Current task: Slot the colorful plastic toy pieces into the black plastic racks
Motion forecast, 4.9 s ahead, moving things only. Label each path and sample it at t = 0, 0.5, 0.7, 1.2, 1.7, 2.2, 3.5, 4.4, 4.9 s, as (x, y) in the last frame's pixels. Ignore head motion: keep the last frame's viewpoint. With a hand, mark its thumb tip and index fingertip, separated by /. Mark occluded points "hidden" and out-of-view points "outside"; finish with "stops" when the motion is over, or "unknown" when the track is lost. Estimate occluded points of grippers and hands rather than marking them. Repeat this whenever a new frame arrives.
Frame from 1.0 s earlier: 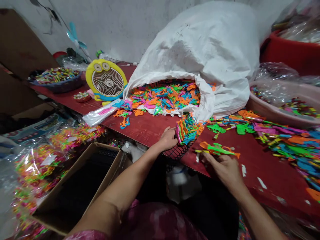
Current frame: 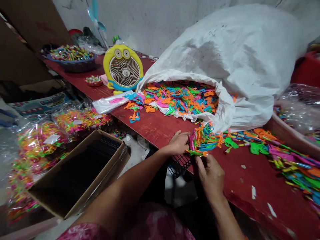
black plastic rack with colorful toys: (191, 151) (190, 152) (195, 153) (198, 149) (198, 150) (200, 152) (212, 153) stops
orange and green toy gun bundle: hidden hidden hidden hidden hidden hidden outside (237, 207) (234, 179)
left hand: (189, 145)/(196, 138) (188, 146)/(194, 135) (193, 153)/(191, 143) (207, 151)/(201, 152) (195, 154)/(195, 143) (200, 171)/(203, 170) (197, 155)/(190, 139) (220, 186)/(221, 179) (211, 177)/(212, 161)
right hand: (198, 157)/(199, 159) (200, 156)/(201, 158) (201, 156)/(201, 157) (200, 154)/(198, 155) (203, 155)/(204, 155) (211, 166)/(207, 154) outside (254, 206)/(240, 218) (216, 180)/(211, 183)

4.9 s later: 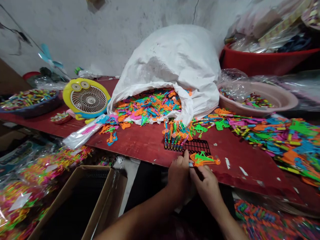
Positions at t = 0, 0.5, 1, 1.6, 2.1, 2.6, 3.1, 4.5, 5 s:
black plastic rack with colorful toys: (186, 145) (182, 143) (184, 144) (187, 143) (195, 141) (196, 144) (191, 144) (181, 141) (179, 141)
orange and green toy gun bundle: (204, 159) (210, 146) (201, 145) (189, 139) hidden hidden hidden hidden hidden
left hand: (190, 167)/(187, 152) (169, 148)/(161, 139) (174, 151)/(166, 143) (166, 144)/(162, 135) (196, 138)/(196, 136) (194, 138)/(194, 137) (174, 150)/(161, 136) (176, 147)/(157, 131) (177, 144)/(153, 130)
right hand: (190, 167)/(189, 171) (193, 151)/(195, 157) (189, 150)/(190, 155) (188, 150)/(188, 152) (189, 151)/(186, 150) (188, 153)/(185, 150) (297, 174)/(293, 173) (289, 160)/(291, 160) (282, 140)/(280, 139)

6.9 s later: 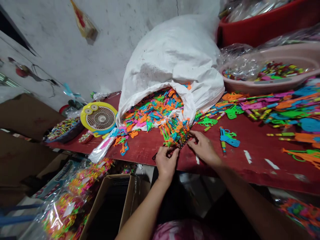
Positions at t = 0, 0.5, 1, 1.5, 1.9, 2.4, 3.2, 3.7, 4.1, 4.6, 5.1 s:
black plastic rack with colorful toys: (174, 142) (169, 142) (165, 142) (167, 142) (166, 142) (167, 142) (175, 145) (189, 150) (188, 148) (170, 146) (170, 146)
left hand: (177, 149)/(174, 150) (173, 147)/(172, 149) (173, 148)/(173, 146) (174, 148)/(173, 147) (174, 148)/(173, 147) (174, 148)/(174, 147) (188, 161)/(182, 152) (203, 179)/(200, 165) (193, 169)/(193, 160) (176, 155)/(175, 156) (175, 154)/(175, 154)
right hand: (190, 140)/(188, 132) (191, 145)/(189, 136) (171, 140)/(167, 134) (170, 134)/(171, 136) (170, 133)/(171, 135) (170, 135)/(167, 132) (177, 138)/(178, 134) (193, 145)/(198, 138) (196, 143)/(197, 138) (182, 153)/(179, 149) (176, 146)/(188, 134)

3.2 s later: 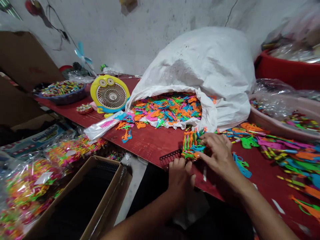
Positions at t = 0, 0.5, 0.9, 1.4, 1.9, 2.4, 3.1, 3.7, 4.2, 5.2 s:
black plastic rack with colorful toys: (185, 153) (198, 162) (197, 160) (180, 152) (183, 153) (180, 153) (184, 154) (182, 157) (181, 158) (186, 155)
left hand: (194, 174)/(191, 163) (209, 199)/(210, 183) (199, 184)/(202, 175) (185, 164)/(182, 164) (184, 163)/(183, 162) (184, 163)/(183, 162) (175, 142)/(172, 134) (188, 142)/(188, 138) (187, 144)/(187, 141) (187, 144)/(188, 143)
right hand: (198, 150)/(200, 146) (212, 162)/(218, 157) (216, 162)/(216, 157) (194, 165)/(190, 159) (193, 157)/(211, 149) (189, 152)/(188, 146) (193, 155)/(193, 151) (196, 153)/(199, 153) (199, 153)/(198, 151) (200, 151)/(204, 153)

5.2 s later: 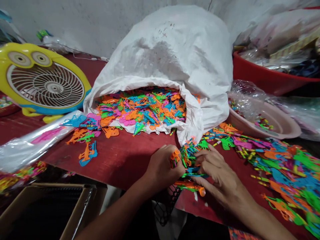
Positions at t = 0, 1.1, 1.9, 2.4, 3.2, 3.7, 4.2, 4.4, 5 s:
black plastic rack with colorful toys: (177, 181) (184, 182) (185, 181) (186, 182) (189, 181) (194, 180) (197, 182) (199, 182) (202, 184)
left hand: (176, 163)/(179, 162) (185, 170)/(186, 163) (185, 166)/(185, 162) (185, 166)/(186, 163) (200, 177)/(190, 156) (201, 175)/(186, 140) (200, 171)/(186, 143) (201, 167)/(186, 139) (208, 166)/(193, 140)
right hand: (194, 174)/(201, 178) (197, 168)/(203, 174) (194, 166)/(201, 170) (195, 166)/(201, 171) (200, 164)/(198, 164) (224, 155)/(217, 141) (232, 161)/(221, 144) (233, 177)/(225, 163) (218, 179)/(215, 163)

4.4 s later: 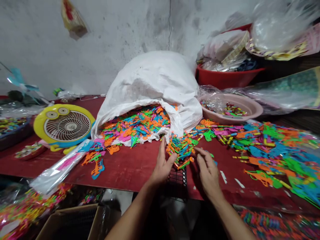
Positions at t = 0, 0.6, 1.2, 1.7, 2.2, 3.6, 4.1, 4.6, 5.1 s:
black plastic rack with colorful toys: (178, 167) (181, 168) (184, 172) (186, 173) (183, 171) (189, 172) (181, 169) (180, 166) (178, 165)
blue and green toy gun bundle: (214, 160) (214, 160) (214, 160) (214, 160) (214, 160) (214, 159) (208, 157) (215, 162) (206, 171)
left hand: (176, 155)/(165, 139) (180, 153)/(169, 138) (188, 152)/(187, 151) (191, 152)/(189, 151) (191, 156)/(184, 158) (183, 158)/(180, 153) (177, 175)/(176, 176) (172, 172)/(173, 168) (167, 172)/(165, 167)
right hand: (198, 155)/(194, 148) (192, 162)/(188, 151) (192, 166)/(188, 159) (187, 162)/(185, 161) (188, 162)/(188, 164) (217, 169)/(216, 170) (216, 168)/(215, 168) (206, 174)/(205, 173) (199, 180)/(217, 195)

